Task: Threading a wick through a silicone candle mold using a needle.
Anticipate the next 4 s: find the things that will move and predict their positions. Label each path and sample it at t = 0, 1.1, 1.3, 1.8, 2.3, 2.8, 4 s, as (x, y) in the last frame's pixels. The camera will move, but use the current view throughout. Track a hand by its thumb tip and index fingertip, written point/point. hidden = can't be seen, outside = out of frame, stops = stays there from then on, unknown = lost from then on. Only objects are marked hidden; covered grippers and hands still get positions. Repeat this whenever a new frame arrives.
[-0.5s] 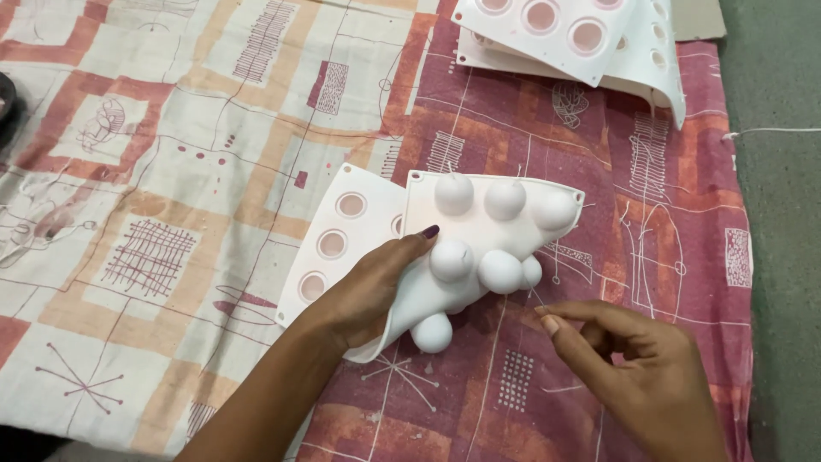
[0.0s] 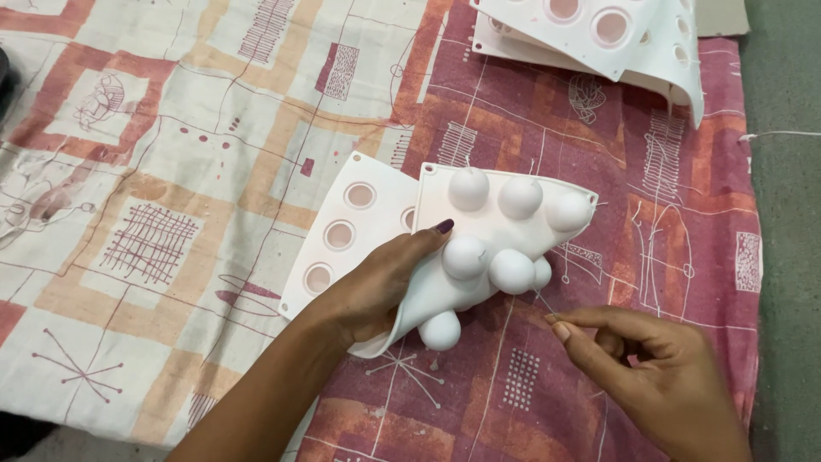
white silicone sphere mold: (481, 246) (492, 251) (491, 247) (474, 262) (482, 262) (480, 264) (485, 299)
long metal needle: (545, 305) (560, 308) (563, 308) (556, 304) (565, 302) hidden (567, 287)
short white wick: hidden hidden (602, 331) (596, 315) (609, 310) (551, 302) hidden
left hand: (443, 229)/(475, 243) (465, 257)/(489, 279) (459, 244)/(484, 260) (428, 272)/(452, 266) (470, 281)/(477, 255) (446, 257)/(453, 230) (521, 326)/(529, 321)
right hand: (570, 342)/(569, 323) (542, 323)/(546, 304) (529, 324)/(548, 265) (521, 315)/(541, 270) (520, 314)/(543, 270) (521, 312)/(542, 274) (720, 349)/(724, 330)

